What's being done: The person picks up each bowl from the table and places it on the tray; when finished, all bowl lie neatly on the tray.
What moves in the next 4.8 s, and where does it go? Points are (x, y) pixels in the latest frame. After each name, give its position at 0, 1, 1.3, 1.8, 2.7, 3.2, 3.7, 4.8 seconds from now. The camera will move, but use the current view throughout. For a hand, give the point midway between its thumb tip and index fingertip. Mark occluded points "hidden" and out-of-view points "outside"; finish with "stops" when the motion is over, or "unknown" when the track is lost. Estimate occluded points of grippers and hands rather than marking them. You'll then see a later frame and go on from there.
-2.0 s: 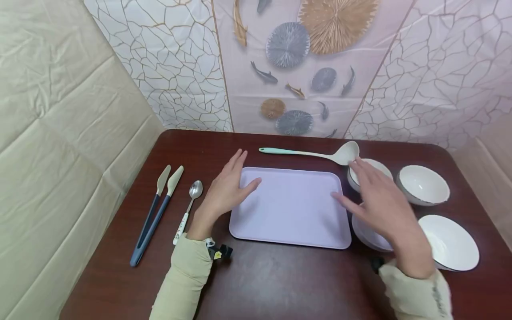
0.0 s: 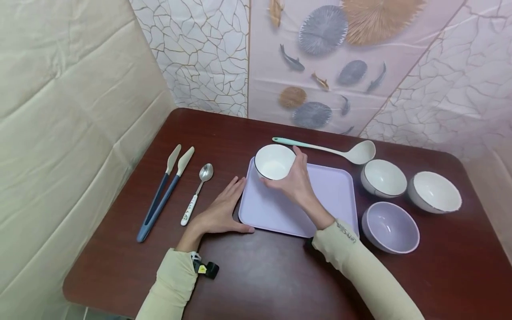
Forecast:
white ribbed bowl: (434, 193) (434, 193) (434, 193) (399, 191) (333, 189) (326, 173) stops
right hand: (283, 163) (439, 215) (459, 200) unknown

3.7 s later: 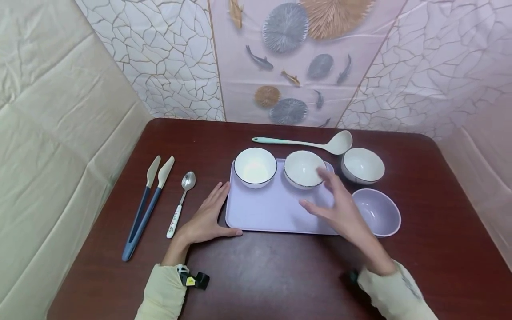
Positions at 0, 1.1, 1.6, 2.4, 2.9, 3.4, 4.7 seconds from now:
purple bowl: (375, 212) (376, 212) (306, 214) (254, 204) stops
right hand: (316, 186) (386, 213) (314, 213) (262, 202) (267, 202) (361, 201) unknown

